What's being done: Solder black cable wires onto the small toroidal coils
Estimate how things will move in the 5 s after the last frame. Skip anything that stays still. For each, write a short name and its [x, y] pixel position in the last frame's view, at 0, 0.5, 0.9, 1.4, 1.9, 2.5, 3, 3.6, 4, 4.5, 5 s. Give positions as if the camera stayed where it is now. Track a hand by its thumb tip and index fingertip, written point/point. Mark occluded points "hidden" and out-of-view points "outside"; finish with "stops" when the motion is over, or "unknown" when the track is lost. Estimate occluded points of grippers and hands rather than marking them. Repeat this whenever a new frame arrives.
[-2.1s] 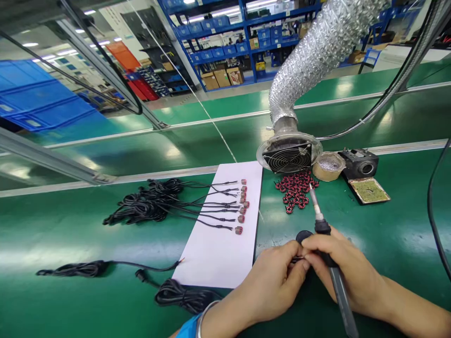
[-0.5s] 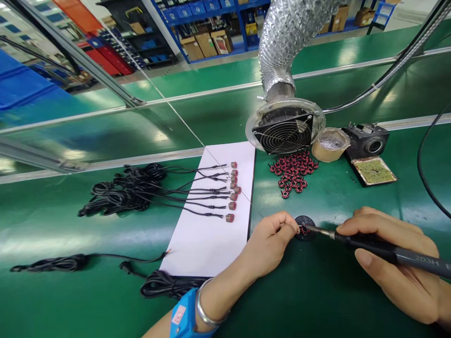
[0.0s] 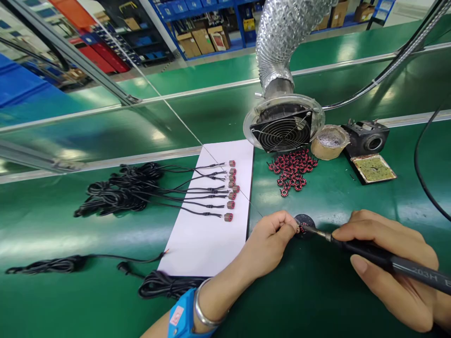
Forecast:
soldering iron: [384, 259] [387, 268] [386, 261] [334, 258] [330, 255] [390, 269] [404, 284] [403, 293] [408, 289] [337, 247] [334, 252]
left hand: [295, 224]/[295, 236] [296, 225]/[295, 236] [298, 225]/[295, 236] [297, 226]/[293, 247] [298, 229]/[296, 244] [298, 229]/[295, 245] [296, 230]/[295, 246] [299, 231]/[296, 248] [299, 230]/[297, 247] [295, 219]/[294, 238] [301, 230]/[296, 254]
right hand: [358, 253]/[337, 243] [363, 261]/[340, 249] [358, 248]/[341, 229] [311, 234]/[295, 232] [308, 236]/[293, 228] [347, 240]/[328, 227] [369, 275]/[345, 264] [369, 278]/[344, 269] [371, 271]/[348, 258] [311, 228]/[304, 234] [312, 234]/[299, 241]

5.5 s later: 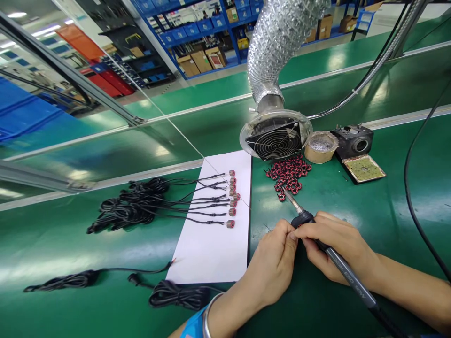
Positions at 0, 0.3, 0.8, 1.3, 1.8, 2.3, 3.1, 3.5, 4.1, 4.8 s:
soldering iron: [329, 251] [329, 257] [379, 243] [392, 244] [391, 252] [398, 255] [359, 179] [341, 227] [329, 232] [340, 223]
bundled black cable: [180, 296] [181, 294] [185, 292] [192, 289] [194, 287] [194, 287] [183, 294] [181, 295] [178, 295] [175, 298]
small red toroidal coil: hidden hidden [302, 228] [302, 228] [302, 228] [302, 228] [302, 229] [302, 230] [305, 230] [319, 239]
thin silver solder wire: [193, 146] [188, 147] [192, 151] [196, 154] [199, 156] [199, 156] [179, 138] [174, 136] [182, 131] [182, 124]
left hand: [297, 229]/[295, 247] [299, 232]/[295, 248] [304, 224]/[296, 236] [305, 224]/[299, 238] [305, 225]/[299, 240] [304, 224]/[298, 239] [305, 238]/[297, 243] [298, 244]/[297, 230] [297, 240]/[297, 236] [301, 246]/[308, 247]
right hand: [309, 238]/[295, 237] [311, 238]/[297, 241] [341, 228]/[324, 212] [360, 239]/[343, 237] [358, 248]/[342, 243] [364, 250]/[348, 247] [345, 170]/[339, 155] [319, 222]/[312, 216] [312, 231]/[306, 226] [315, 238]/[314, 222]

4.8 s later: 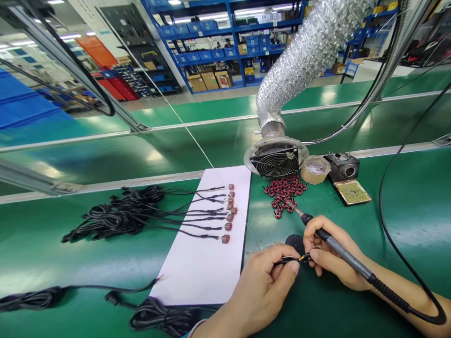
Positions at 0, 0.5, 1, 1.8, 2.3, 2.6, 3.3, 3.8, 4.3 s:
soldering iron: [331, 241] [331, 257] [332, 250] [330, 255] [335, 253] [336, 256] [333, 251] [335, 256] [337, 257]
small red toroidal coil: [312, 257] [310, 271] [311, 263] [317, 266] [314, 259] [316, 257] [311, 262] [318, 260] [318, 258]
thin silver solder wire: [196, 142] [208, 144] [207, 145] [206, 147] [205, 146] [209, 145] [205, 146] [208, 146] [209, 144]
left hand: [295, 263]/[301, 265] [296, 273]/[303, 272] [294, 269]/[300, 267] stops
right hand: [309, 255]/[308, 240] [309, 265]/[297, 251] [309, 267]/[300, 246] [316, 279]/[299, 255] [305, 265]/[296, 243] [307, 267]/[296, 243] [308, 274]/[299, 243] [311, 265]/[303, 249] [311, 261]/[302, 240]

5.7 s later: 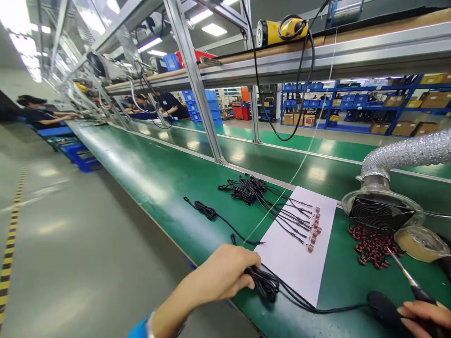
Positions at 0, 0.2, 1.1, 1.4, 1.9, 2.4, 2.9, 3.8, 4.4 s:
soldering iron: hidden [371, 293] [343, 279] [445, 313] [396, 276] [418, 334] outside [427, 328] outside
bundled black cable: [263, 281] [230, 224] [238, 200] stops
bundled black cable: [205, 210] [205, 210] [204, 210] [217, 226] [248, 265] stops
small red toroidal coil: hidden [344, 273] [309, 251] stops
thin silver solder wire: [310, 146] [257, 155] [259, 160] [281, 157] [323, 150] [323, 163] [319, 169] [325, 168] [321, 171]
left hand: [251, 280]/[256, 275] [221, 223]/[224, 217] [232, 229]/[231, 235] unknown

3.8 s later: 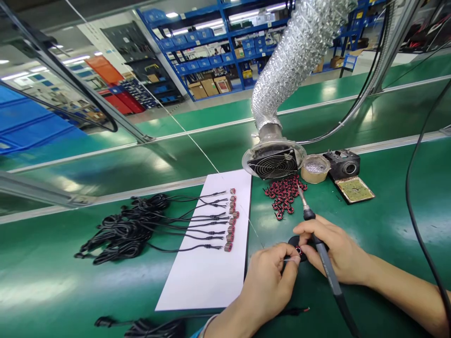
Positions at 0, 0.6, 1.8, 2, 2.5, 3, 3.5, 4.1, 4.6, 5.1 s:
soldering iron: [321, 250] [327, 268] [318, 257] [326, 247] [326, 250] [332, 255] [329, 266] [329, 261] [325, 249] [315, 264]
bundled black cable: [156, 329] [156, 329] [156, 329] [156, 329] [156, 329] [159, 331] [155, 332] [148, 335] [151, 335] [160, 329]
thin silver solder wire: [197, 145] [194, 151] [202, 153] [220, 148] [227, 149] [209, 148] [190, 144] [183, 129] [189, 129] [183, 137]
left hand: [295, 256]/[298, 267] [294, 241]/[289, 257] [292, 255]/[292, 255] [294, 262]/[297, 259] [287, 258]/[298, 260] [290, 282]/[289, 283] [285, 264]/[294, 266] [292, 256]/[298, 282] [289, 261]/[292, 265] [281, 254]/[287, 260]
right hand: [308, 244]/[295, 234] [314, 255]/[297, 253] [303, 245]/[292, 243] [311, 239]/[300, 233] [312, 241]/[302, 236] [316, 248]/[305, 240] [305, 261]/[300, 255] [301, 261]/[301, 251] [294, 250]/[300, 240] [289, 255]/[293, 255]

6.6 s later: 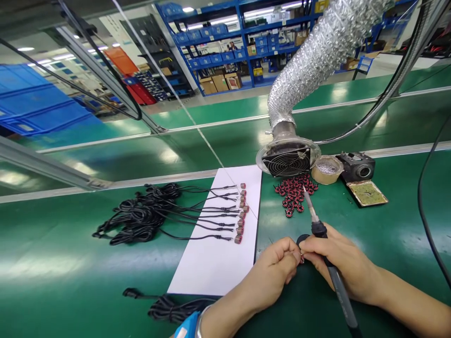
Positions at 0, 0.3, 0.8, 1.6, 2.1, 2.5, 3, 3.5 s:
soldering iron: [333, 269] [349, 268] [376, 256] [373, 256] [374, 273] [380, 274] [336, 270] [332, 272]
bundled black cable: [176, 310] [179, 308] [182, 303] stops
thin silver solder wire: [206, 140] [205, 146] [210, 153] [212, 156] stops
right hand: [311, 255]/[299, 249] [326, 252]/[310, 242] [350, 254]/[339, 250] [349, 256]/[336, 253] [350, 270]/[335, 265] [356, 271]/[339, 263] [316, 252]/[301, 247] [312, 254]/[297, 249]

